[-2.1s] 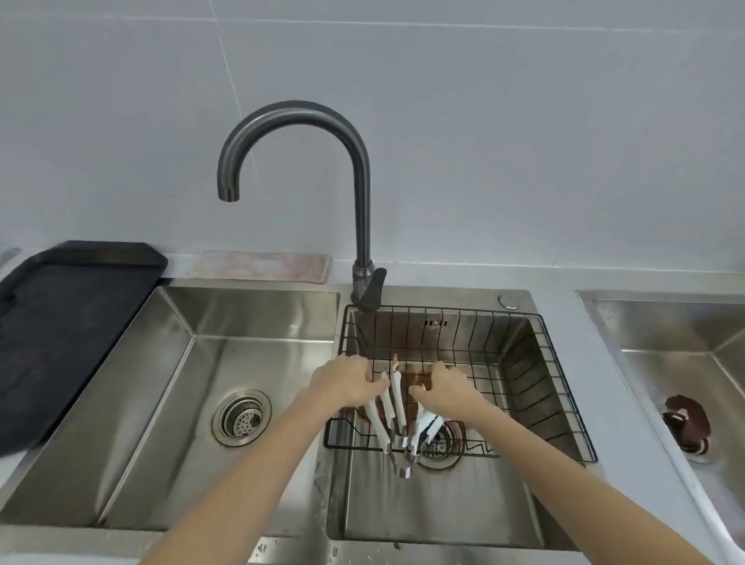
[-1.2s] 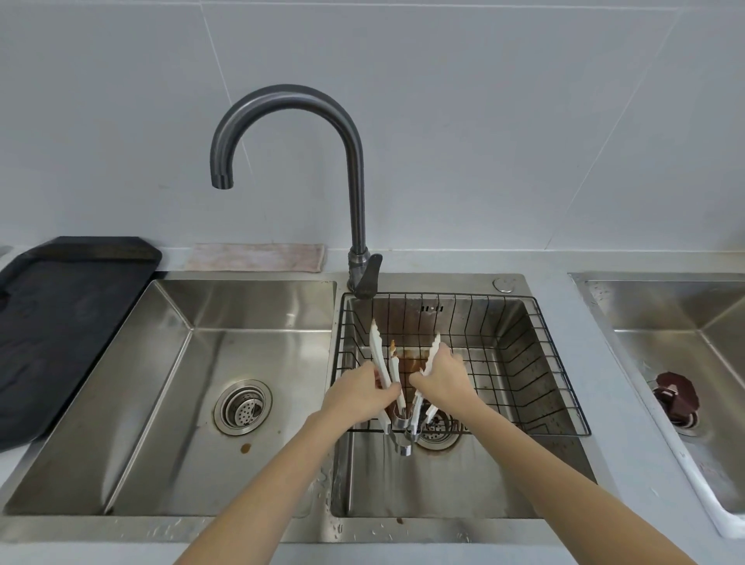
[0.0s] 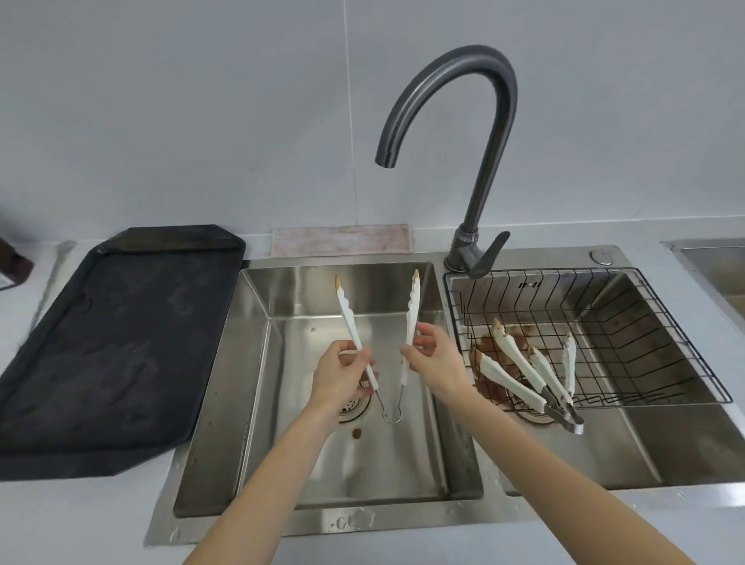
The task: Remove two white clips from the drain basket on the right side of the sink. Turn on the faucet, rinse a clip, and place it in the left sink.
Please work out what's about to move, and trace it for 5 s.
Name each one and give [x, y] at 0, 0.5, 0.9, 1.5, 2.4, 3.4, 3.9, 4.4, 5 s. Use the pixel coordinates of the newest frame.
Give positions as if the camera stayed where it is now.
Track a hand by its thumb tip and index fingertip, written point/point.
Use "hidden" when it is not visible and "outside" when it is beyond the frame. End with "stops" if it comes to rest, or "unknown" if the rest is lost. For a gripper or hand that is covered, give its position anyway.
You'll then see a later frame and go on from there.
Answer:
white tongs with metal hinge: [383, 344] [371, 327] [371, 333] [370, 335] [324, 331] [367, 335] [382, 322] [385, 339] [384, 335]
left hand: [368, 344]/[363, 344] [356, 329]/[352, 328] [356, 337]/[353, 337] [354, 341]/[351, 338] [314, 329]/[304, 328] [357, 352]/[370, 354] [383, 348]/[395, 343] [368, 321]/[372, 323] [376, 258]/[384, 271]
right hand: [404, 339]/[414, 321] [482, 238]/[514, 223] [502, 243]/[504, 239] [500, 259]/[519, 250] [359, 303]/[346, 310] [372, 314]/[368, 316] [380, 312]/[375, 301] [402, 336]/[393, 340] [388, 337]/[376, 350]

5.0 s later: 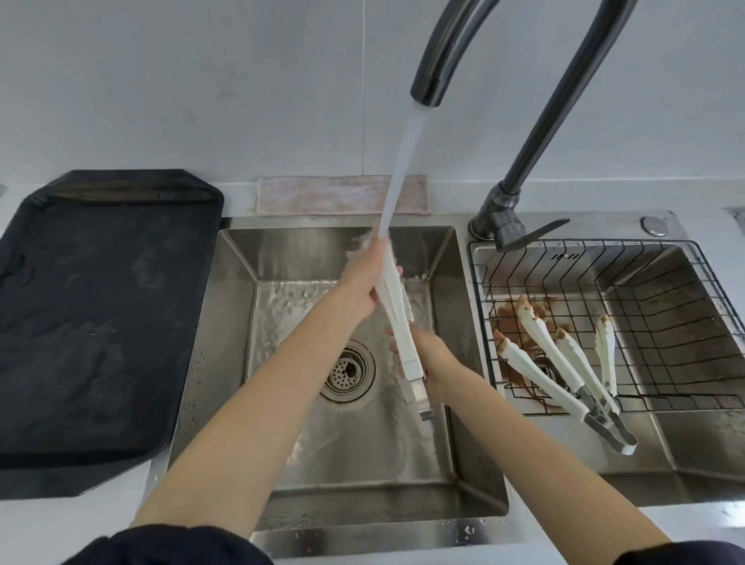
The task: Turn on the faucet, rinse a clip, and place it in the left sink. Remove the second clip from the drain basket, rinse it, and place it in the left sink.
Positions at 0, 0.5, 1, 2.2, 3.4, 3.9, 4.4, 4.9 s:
white tongs with metal hinge: [400, 326] [414, 307] [369, 281] [380, 382] [380, 392] stops
white tongs with metal hinge: [566, 383] [566, 383] [566, 383] [566, 383] [566, 383] [566, 383] [574, 390] [586, 381]
left hand: [392, 228]/[402, 245] [364, 229]/[375, 232] [355, 295]/[347, 276] [367, 381]/[364, 366] [415, 346]/[402, 306] [532, 350]/[508, 320] [568, 377]/[530, 360] [574, 375]/[543, 339]
right hand: [402, 322]/[386, 333] [437, 283]/[424, 292] [379, 269]/[387, 256] [395, 375]/[389, 376] [451, 354]/[454, 317] [583, 359]/[572, 320] [594, 365]/[590, 361] [605, 364]/[630, 374]

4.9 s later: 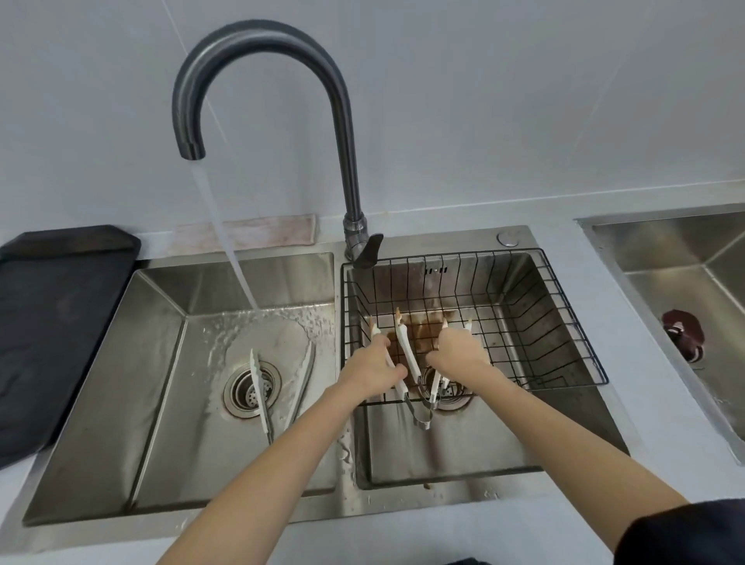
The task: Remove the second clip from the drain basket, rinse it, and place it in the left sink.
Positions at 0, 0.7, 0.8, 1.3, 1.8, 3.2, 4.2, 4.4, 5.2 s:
white tongs with metal hinge: [416, 370] [333, 346] [305, 347] [229, 340] [209, 323] [252, 312] [263, 326] [262, 326] [265, 314]
left hand: [402, 365]/[389, 339] [300, 330]/[301, 335] [274, 329]/[276, 334] [197, 320]/[194, 326] [185, 295]/[179, 302] [258, 330]/[261, 330] [250, 268]/[256, 279] [236, 256]/[256, 273] [222, 260]/[236, 275]
right hand: [438, 356]/[446, 360] [350, 328]/[369, 304] [329, 331]/[349, 306] [254, 324]/[255, 316] [244, 306]/[230, 313] [250, 292]/[237, 298] [276, 347]/[264, 350] [277, 340]/[261, 347] [290, 298]/[277, 299]

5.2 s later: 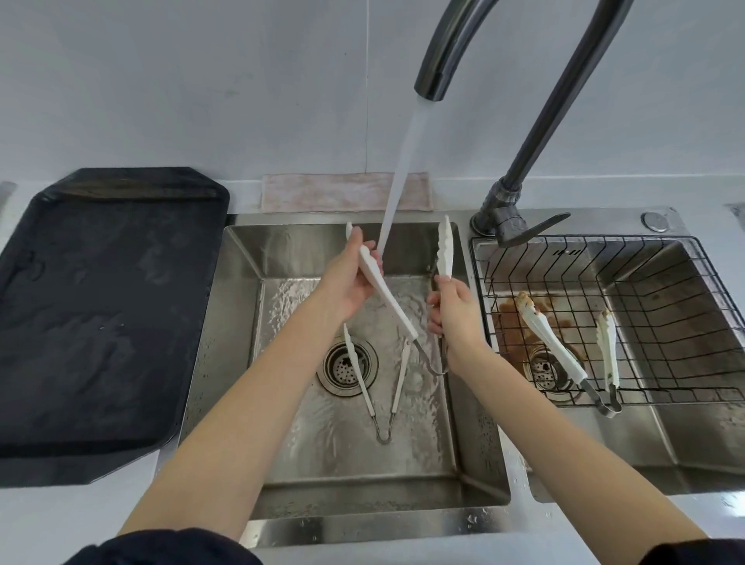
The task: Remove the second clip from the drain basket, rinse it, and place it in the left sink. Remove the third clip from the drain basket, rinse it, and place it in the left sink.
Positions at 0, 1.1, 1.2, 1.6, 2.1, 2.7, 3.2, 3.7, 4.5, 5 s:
white tongs with metal hinge: [414, 297] [400, 322] [393, 340] [382, 391] [383, 401] [380, 390] [381, 398] stops
left hand: [360, 228]/[378, 248] [371, 317]/[358, 300] [367, 330]/[356, 315] [351, 375]/[335, 354] [358, 387]/[345, 373] [361, 364]/[359, 354] [392, 327]/[387, 295] [523, 327]/[510, 292] [581, 350]/[549, 322] [573, 323]/[539, 310]
right hand: [441, 280]/[430, 281] [427, 310]/[424, 313] [423, 332]/[417, 338] [410, 382]/[410, 390] [407, 390]/[412, 392] [407, 372]/[413, 359] [439, 335]/[441, 302] [574, 338]/[566, 301] [604, 344]/[603, 323] [613, 331]/[610, 294]

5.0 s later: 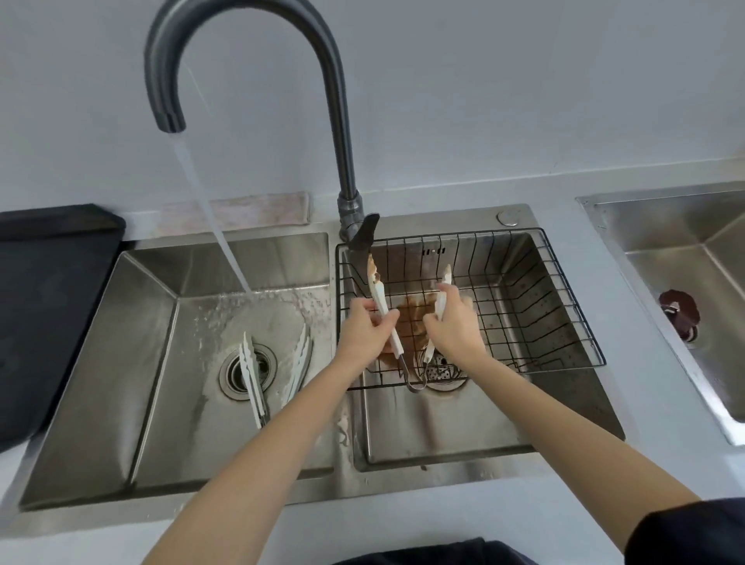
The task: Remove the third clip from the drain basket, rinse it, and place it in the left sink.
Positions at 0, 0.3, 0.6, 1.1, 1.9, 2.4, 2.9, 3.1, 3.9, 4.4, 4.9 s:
white tongs with metal hinge: [413, 322] [358, 333] [273, 346] [207, 320] [204, 329] [210, 320] [238, 301] [251, 302] [268, 304] [258, 300] [260, 301]
left hand: [394, 309]/[377, 301] [328, 312]/[321, 315] [239, 331]/[233, 328] [175, 297]/[167, 297] [171, 313]/[180, 318] [189, 319]/[199, 326] [242, 314]/[254, 312] [243, 309]/[256, 311] [246, 259]/[253, 272] [250, 243]/[244, 247] [238, 233]/[243, 239]
right hand: [433, 313]/[438, 281] [374, 315]/[389, 284] [309, 311]/[305, 311] [252, 304]/[231, 304] [238, 265]/[232, 281] [237, 261]/[220, 262] [226, 275]/[234, 275] [250, 279]/[252, 277] [293, 298]/[275, 307] [278, 303]/[259, 311] [281, 300]/[261, 312]

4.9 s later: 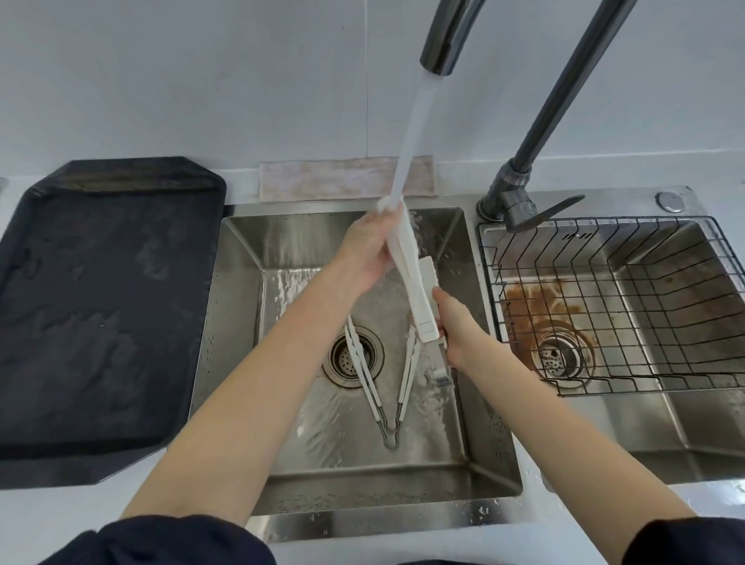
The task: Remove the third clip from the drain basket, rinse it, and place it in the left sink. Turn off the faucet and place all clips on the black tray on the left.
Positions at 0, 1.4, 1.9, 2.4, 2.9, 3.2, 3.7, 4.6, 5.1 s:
white tongs with metal hinge: [384, 369] [384, 369] [384, 369] [384, 369] [386, 368] [381, 353] [361, 277] [413, 289] [414, 280]
white tongs with metal hinge: [385, 382] [385, 382] [385, 382] [385, 382] [387, 382] [384, 366] [368, 292] [413, 304] [414, 294]
white tongs with metal hinge: [418, 291] [393, 379] [388, 398] [387, 395] [388, 395] [387, 380] [375, 308] [412, 320] [414, 309]
left hand: [401, 209]/[405, 216] [368, 371]/[351, 336] [363, 388]/[346, 359] [360, 380]/[346, 357] [379, 380]/[345, 356] [376, 371]/[358, 367] [367, 314]/[370, 307] [393, 222]/[384, 217] [408, 213]/[394, 217]
right hand: [433, 289]/[411, 302] [422, 357]/[416, 364] [420, 382]/[420, 391] [415, 374]/[422, 378] [394, 381]/[422, 364] [392, 360]/[417, 344] [371, 283]/[385, 269] [414, 276]/[421, 285] [416, 278]/[419, 281]

